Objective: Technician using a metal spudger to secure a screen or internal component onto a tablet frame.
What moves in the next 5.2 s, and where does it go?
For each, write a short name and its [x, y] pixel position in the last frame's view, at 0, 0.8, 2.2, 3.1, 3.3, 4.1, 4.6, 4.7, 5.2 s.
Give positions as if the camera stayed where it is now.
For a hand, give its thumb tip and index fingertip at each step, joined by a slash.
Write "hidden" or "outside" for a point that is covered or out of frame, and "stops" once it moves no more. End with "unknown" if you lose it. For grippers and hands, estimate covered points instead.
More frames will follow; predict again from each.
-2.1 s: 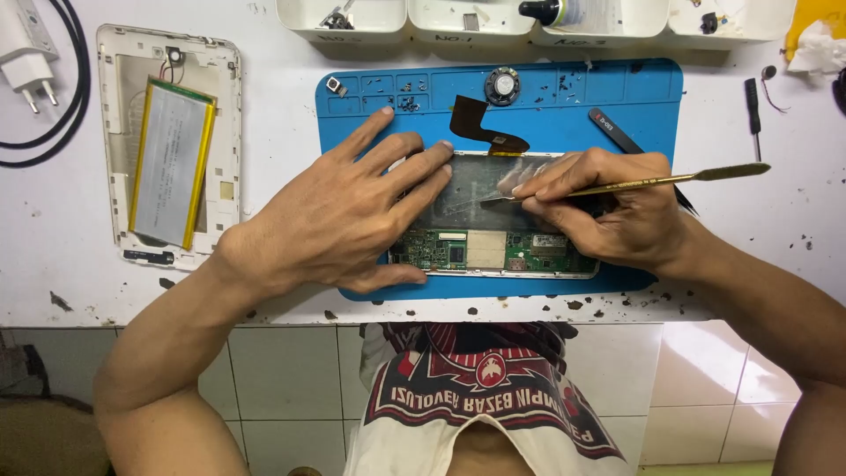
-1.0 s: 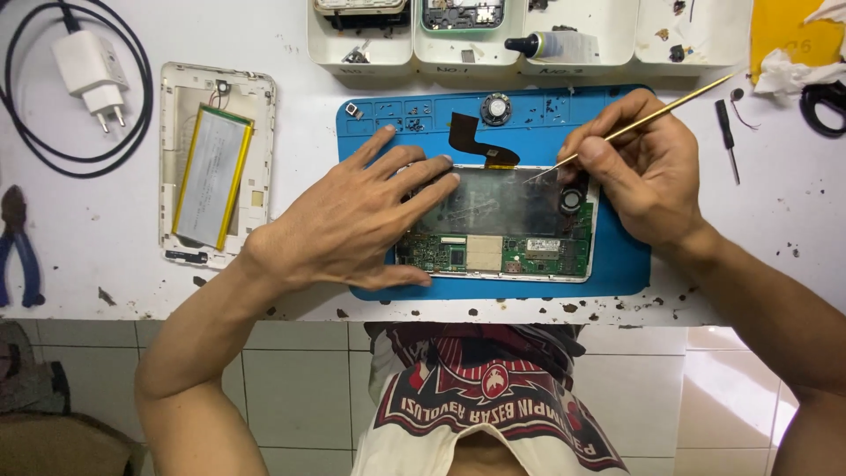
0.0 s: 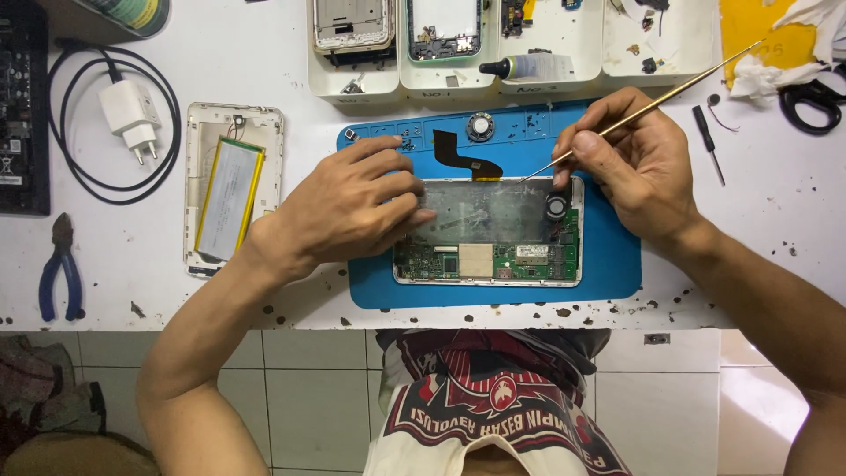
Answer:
gold metal spudger: [638, 114] [582, 195] [574, 205] [573, 210] [573, 200] [572, 193] [569, 195] [568, 196] [565, 221]
left hand: [438, 217]/[405, 211] [464, 222]/[460, 214] [442, 233]/[439, 185] [434, 288]/[450, 190] [434, 286]/[450, 189] [433, 287]/[447, 191] [431, 289]/[449, 194] [431, 289]/[449, 194] [454, 252]/[453, 198]
right hand: [579, 140]/[578, 131] [534, 204]/[507, 203] [534, 228]/[490, 207] [537, 240]/[484, 209] [549, 221]/[478, 205] [532, 222]/[476, 203] [527, 223]/[470, 201] [533, 222]/[471, 204] [510, 243]/[493, 243]

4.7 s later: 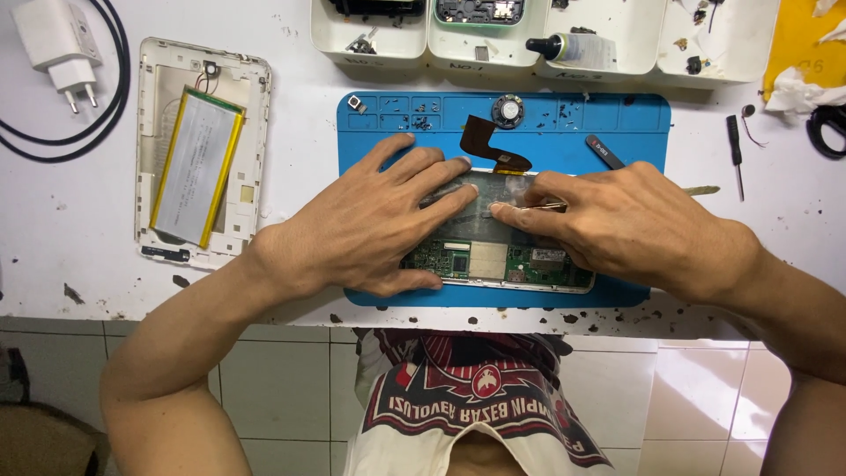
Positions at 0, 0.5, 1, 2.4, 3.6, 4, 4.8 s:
gold metal spudger: [601, 202] [609, 234] [629, 196] [615, 198] [616, 196] [615, 191] [635, 172]
left hand: [441, 290]/[473, 189] [482, 259]/[487, 198] [474, 221]/[478, 221] [443, 291]/[475, 182] stops
right hand: [557, 225]/[492, 200] [544, 253]/[523, 250] [607, 266]/[543, 191] [535, 221]/[544, 204] [531, 215]/[548, 201] [533, 212]/[547, 197] [554, 193]/[566, 177]

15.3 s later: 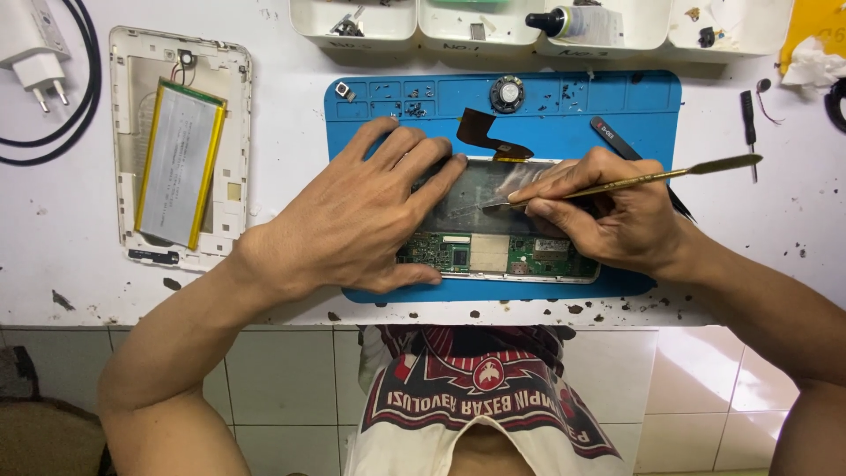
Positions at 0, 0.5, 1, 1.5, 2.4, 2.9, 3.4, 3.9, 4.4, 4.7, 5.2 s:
gold metal spudger: [623, 184] [621, 192] [623, 195] [627, 192] [621, 201] [631, 185] [629, 186] [624, 188] stops

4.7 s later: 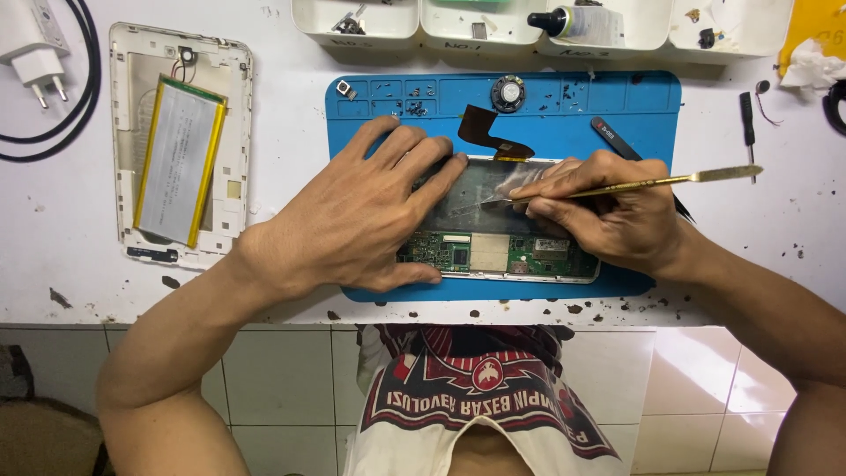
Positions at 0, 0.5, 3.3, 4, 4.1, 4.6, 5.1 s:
gold metal spudger: [621, 186] [618, 191] [678, 128] [670, 126] [668, 123] [650, 159] [618, 186]
left hand: [443, 285]/[461, 158] [443, 283]/[461, 159] outside [467, 286]/[491, 192] [467, 286]/[497, 196] [447, 284]/[462, 160] [432, 292]/[450, 146]
right hand: [534, 211]/[546, 193] [529, 214]/[544, 197] [599, 156]/[589, 150] [570, 166]/[582, 148] [570, 166]/[581, 148] [554, 191]/[557, 171] [529, 214]/[523, 192]

